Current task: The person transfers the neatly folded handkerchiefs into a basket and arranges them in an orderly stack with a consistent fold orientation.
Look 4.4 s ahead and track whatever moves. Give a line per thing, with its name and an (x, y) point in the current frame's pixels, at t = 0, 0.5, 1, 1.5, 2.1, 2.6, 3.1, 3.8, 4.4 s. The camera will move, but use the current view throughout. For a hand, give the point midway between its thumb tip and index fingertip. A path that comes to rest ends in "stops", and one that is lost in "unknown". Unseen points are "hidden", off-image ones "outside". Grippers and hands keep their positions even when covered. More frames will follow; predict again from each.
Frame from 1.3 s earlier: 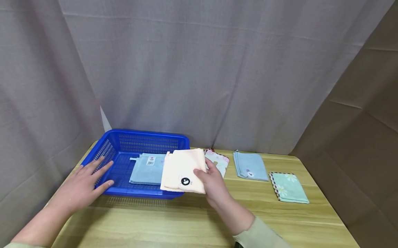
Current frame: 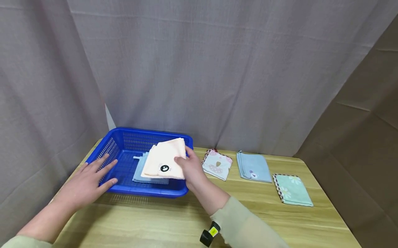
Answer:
pale pink handkerchief with black round logo: (165, 159) (159, 155) (156, 157) (154, 155) (151, 157) (149, 158) (149, 160) (151, 163) (152, 165)
right hand: (186, 150) (180, 147) (176, 148) (171, 147) (168, 148) (165, 149) (166, 152) (168, 156) (172, 156)

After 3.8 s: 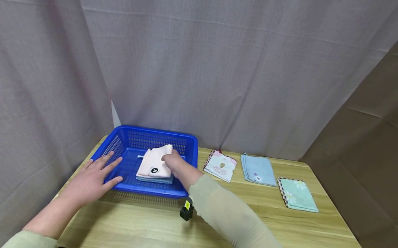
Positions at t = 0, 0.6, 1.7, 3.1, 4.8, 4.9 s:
right hand: (173, 155) (177, 155) (176, 153) (172, 164) unknown

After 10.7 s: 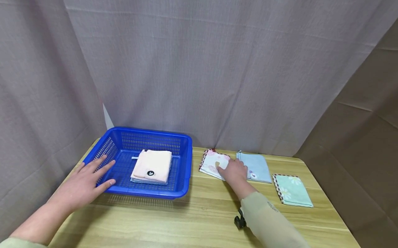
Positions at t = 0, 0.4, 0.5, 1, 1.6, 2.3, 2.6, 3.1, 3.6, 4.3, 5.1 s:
right hand: (230, 164) (230, 163) (230, 163) (231, 163) (232, 163) (230, 161) (231, 158) (232, 158) (234, 158) (237, 157) (236, 153)

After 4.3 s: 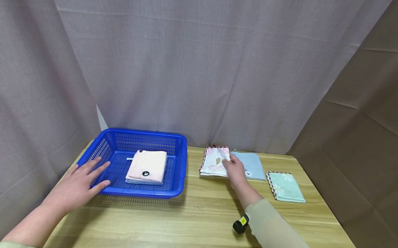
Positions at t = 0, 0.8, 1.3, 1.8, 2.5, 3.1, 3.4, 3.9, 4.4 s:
white and pink patterned handkerchief with checkered trim: (216, 162) (214, 158) (211, 155) (202, 154) (187, 156) (176, 158) (170, 157) (163, 157) (157, 156)
right hand: (231, 156) (231, 152) (227, 148) (218, 147) (204, 149) (193, 150) (188, 150) (181, 148) (174, 147)

